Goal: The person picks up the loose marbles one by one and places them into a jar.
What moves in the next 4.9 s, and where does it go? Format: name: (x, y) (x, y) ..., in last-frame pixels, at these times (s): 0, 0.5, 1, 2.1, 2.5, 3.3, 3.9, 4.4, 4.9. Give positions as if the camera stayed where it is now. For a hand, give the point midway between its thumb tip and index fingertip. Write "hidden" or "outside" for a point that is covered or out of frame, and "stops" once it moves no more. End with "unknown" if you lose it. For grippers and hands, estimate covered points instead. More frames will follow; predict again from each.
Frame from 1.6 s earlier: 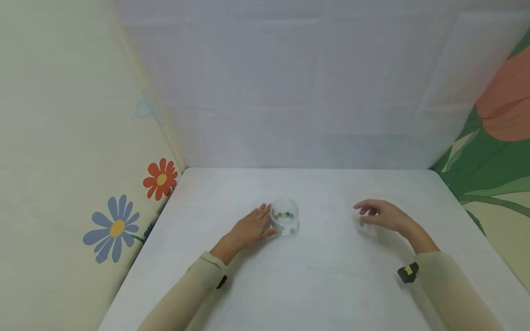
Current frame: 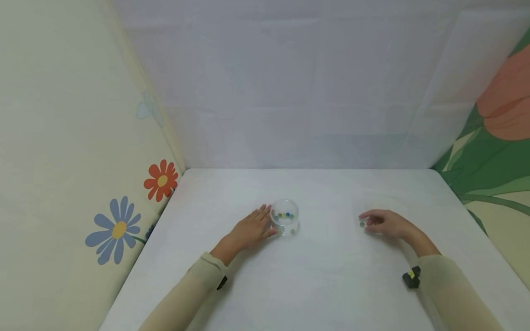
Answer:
small green glass marble: (362, 224) (362, 224) (363, 224) (361, 220) (359, 217) (351, 211) (339, 208) (328, 207) (319, 206)
right hand: (354, 224) (354, 225) (353, 225) (353, 221) (350, 218) (341, 212) (330, 208) (320, 208) (311, 207)

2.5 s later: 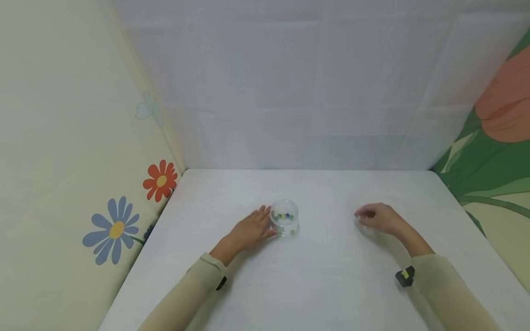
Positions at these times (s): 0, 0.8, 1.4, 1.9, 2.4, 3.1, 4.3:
small green glass marble: (358, 218) (350, 212) (338, 208) (328, 207) (319, 206) (310, 206) (299, 206)
right hand: (349, 219) (341, 213) (329, 209) (320, 208) (310, 208) (301, 206) (291, 207)

